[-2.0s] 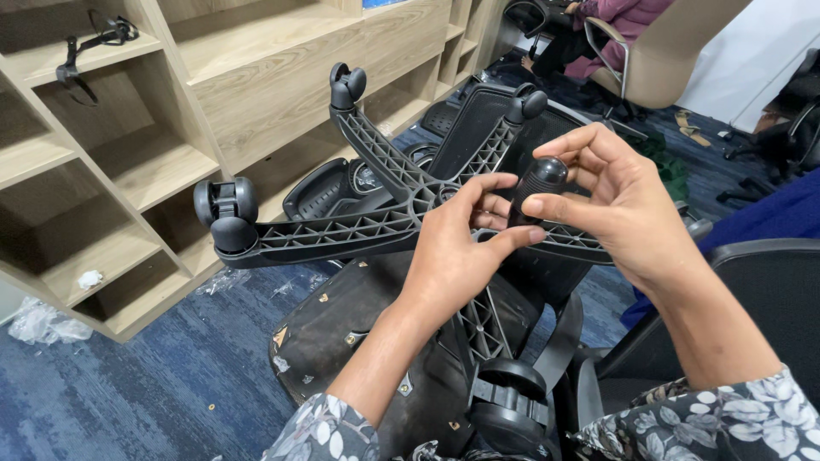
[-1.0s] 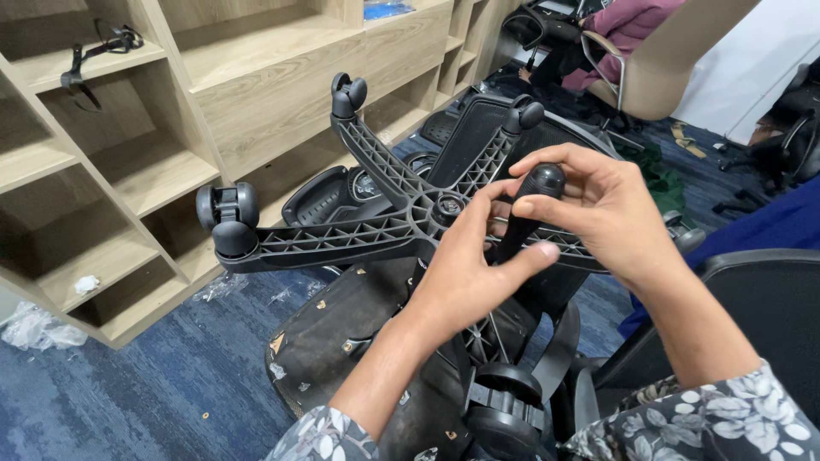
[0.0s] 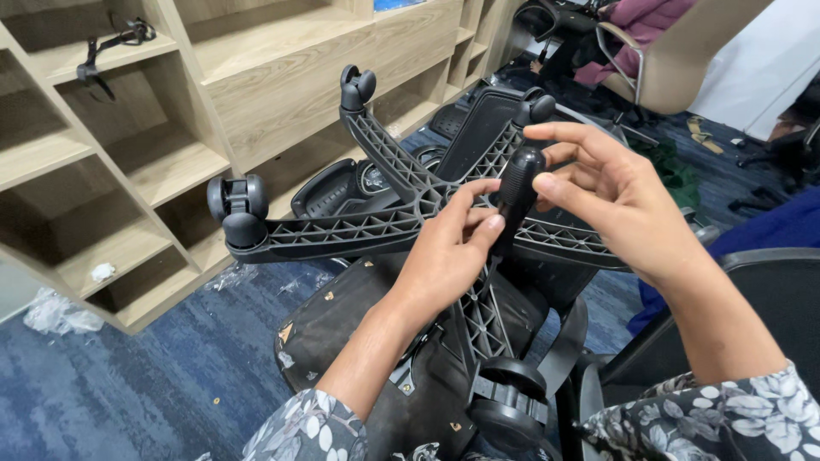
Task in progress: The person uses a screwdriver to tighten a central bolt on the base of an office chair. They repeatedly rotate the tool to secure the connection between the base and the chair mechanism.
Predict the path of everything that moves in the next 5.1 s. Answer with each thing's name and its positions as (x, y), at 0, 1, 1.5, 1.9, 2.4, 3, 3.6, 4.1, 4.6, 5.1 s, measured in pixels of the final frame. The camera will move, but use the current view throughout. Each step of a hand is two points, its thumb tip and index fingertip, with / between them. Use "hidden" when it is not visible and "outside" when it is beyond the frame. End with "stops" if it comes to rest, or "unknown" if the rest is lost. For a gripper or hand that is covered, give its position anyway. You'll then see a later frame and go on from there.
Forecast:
black-handled screwdriver: (512, 205) (514, 214) (519, 207) (529, 214) (521, 214) (518, 215) (517, 213) (517, 210) (521, 207) (519, 215)
left hand: (502, 223)/(499, 185) (534, 249)/(499, 193) (523, 239)/(498, 187) (518, 243)/(510, 206) (528, 245)/(507, 195) (531, 251)/(504, 197) (537, 251)/(497, 172) (505, 225)/(503, 184) (526, 223)/(516, 170) (521, 230)/(507, 169)
right hand: (544, 185)/(528, 135) (523, 195)/(519, 154) (527, 187)/(527, 142) (544, 168)/(559, 148) (528, 201)/(525, 152) (529, 199)/(536, 150) (537, 197)/(528, 148) (541, 191)/(551, 155) (543, 178)/(545, 150) (522, 199)/(530, 159)

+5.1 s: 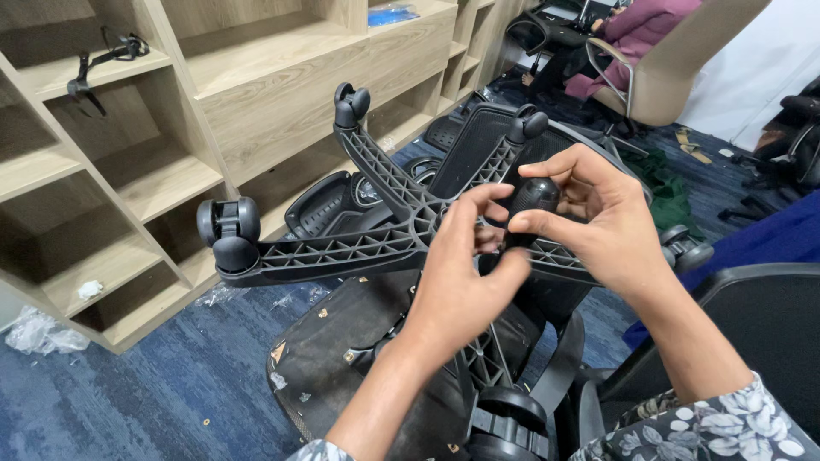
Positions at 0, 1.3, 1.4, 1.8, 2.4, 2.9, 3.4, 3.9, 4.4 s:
black-handled screwdriver: (519, 236) (524, 216) (532, 219) (537, 234) (530, 231) (519, 228) (506, 234) (510, 236) (501, 244)
left hand: (521, 252)/(506, 189) (527, 234)/(513, 173) (530, 235)/(521, 176) (551, 260)/(505, 187) (544, 268)/(525, 203) (504, 250)/(511, 225) (500, 268)/(500, 245) (496, 267)/(498, 238) (484, 272)/(484, 246)
right hand: (521, 219)/(530, 179) (566, 202)/(549, 156) (569, 204)/(549, 154) (551, 213)/(571, 185) (538, 215)/(543, 169) (533, 213)/(534, 172) (536, 230)/(537, 176) (514, 221)/(548, 182) (517, 243)/(496, 181)

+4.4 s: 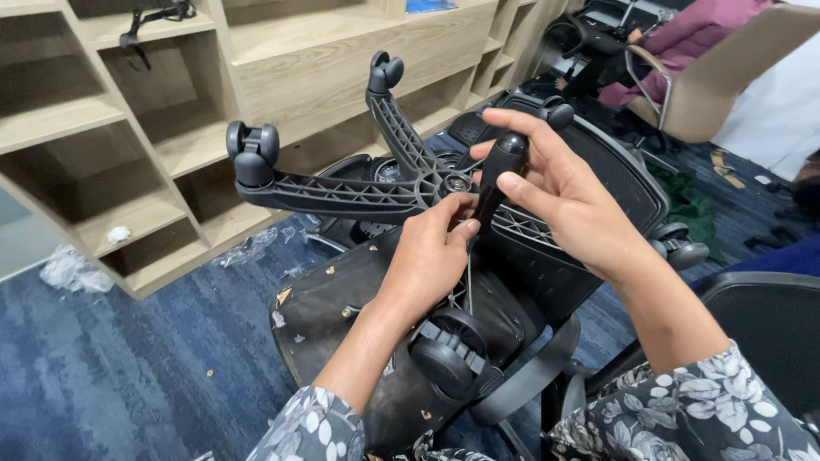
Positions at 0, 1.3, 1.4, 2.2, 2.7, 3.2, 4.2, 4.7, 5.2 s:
black-handled screwdriver: (492, 192) (475, 166) (453, 173) (482, 171) (493, 183) (497, 185) (505, 188) (499, 176) (498, 191)
left hand: (475, 222)/(479, 200) (474, 209)/(470, 179) (461, 201)/(460, 173) (472, 199)/(480, 164) (488, 210)/(483, 177) (496, 218)/(488, 179) (512, 210)/(504, 160) (502, 194)/(502, 163) (503, 219)/(492, 197)
right hand: (503, 184)/(492, 126) (461, 176)/(492, 121) (470, 175)/(475, 110) (487, 153)/(481, 110) (489, 163)/(518, 127) (490, 160)/(529, 123) (514, 170)/(530, 135) (523, 154)/(502, 117) (502, 146)/(503, 112)

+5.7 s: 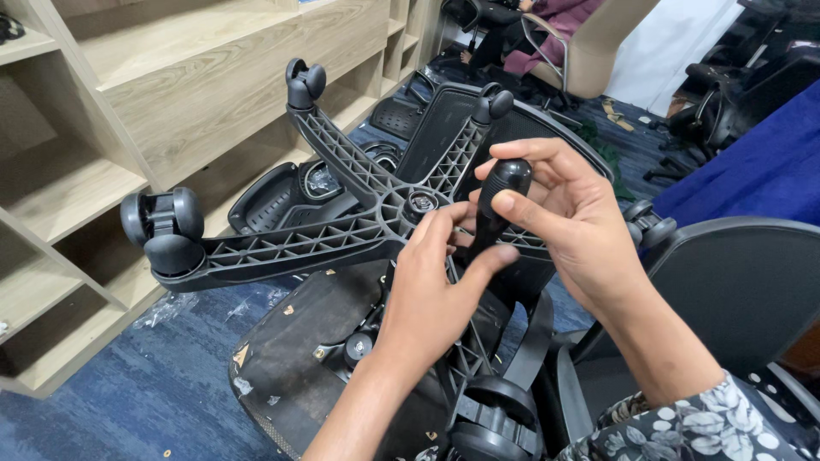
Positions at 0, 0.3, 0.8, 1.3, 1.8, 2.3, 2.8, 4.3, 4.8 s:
black-handled screwdriver: (491, 220) (487, 219) (494, 218) (491, 223) (510, 230) (513, 243) (510, 227) (483, 186) (502, 189)
left hand: (511, 253)/(478, 215) (494, 250)/(479, 217) (492, 254)/(478, 211) (473, 249)/(489, 215) (510, 259)/(498, 229) (501, 268)/(511, 243) (482, 228)/(456, 175) (512, 153)/(497, 155) (469, 127)/(446, 129)
right hand: (499, 198)/(495, 153) (522, 154)/(495, 143) (501, 195)/(503, 150) (515, 189)/(486, 144) (486, 205)/(506, 175) (526, 159)/(480, 153) (543, 166)/(506, 136) (512, 186)/(521, 161) (547, 138)/(467, 132)

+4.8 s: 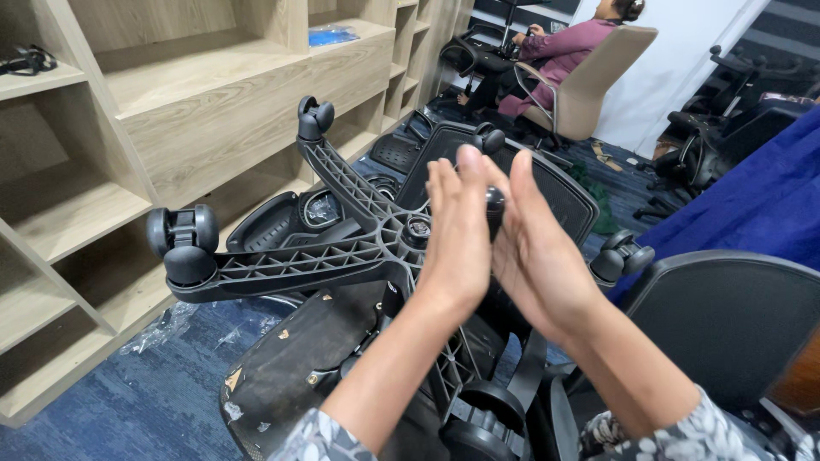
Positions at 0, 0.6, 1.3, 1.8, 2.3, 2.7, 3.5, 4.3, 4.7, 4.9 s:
black-handled screwdriver: (493, 215) (472, 240) (486, 207) (476, 217) (466, 226) (473, 195) (501, 201) (485, 226) (486, 217) (482, 220)
left hand: (464, 160)/(442, 162) (433, 147)/(404, 137) (506, 194)/(489, 165) (466, 136)/(428, 146) (440, 137)/(410, 138) (489, 172)/(463, 170) (520, 155)/(479, 156) (474, 139)/(442, 123) (524, 199)/(500, 177) (510, 194)/(503, 172)
right hand: (532, 170)/(462, 164) (473, 251)/(473, 192) (540, 127)/(479, 147) (515, 159)/(439, 161) (481, 233)/(463, 189) (485, 211)/(492, 185) (547, 149)/(479, 155) (488, 248)/(477, 203) (498, 228)/(504, 196) (540, 179)/(526, 157)

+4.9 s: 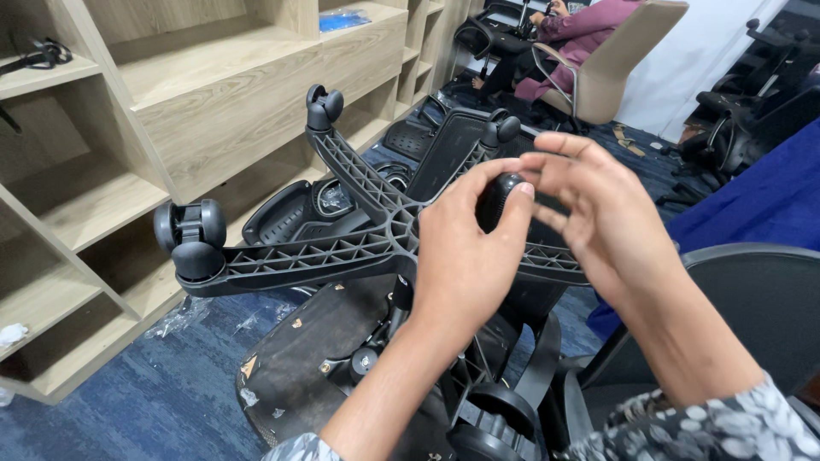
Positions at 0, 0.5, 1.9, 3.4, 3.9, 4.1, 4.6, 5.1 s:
black-handled screwdriver: (495, 211) hidden (500, 217) (490, 246) (481, 240) (483, 237) (482, 237) (475, 238)
left hand: (524, 184)/(517, 160) (536, 146)/(483, 137) (482, 131)/(474, 126) (471, 311)/(464, 272) (459, 324)/(462, 308) (455, 322)/(460, 307) (460, 324)/(461, 314) (461, 323)/(461, 311)
right hand: (558, 167)/(543, 142) (562, 122)/(485, 132) (499, 225)/(516, 196) (511, 189)/(500, 173) (501, 196)/(501, 156) (512, 187)/(491, 153) (498, 205)/(489, 159) (490, 216)/(476, 165)

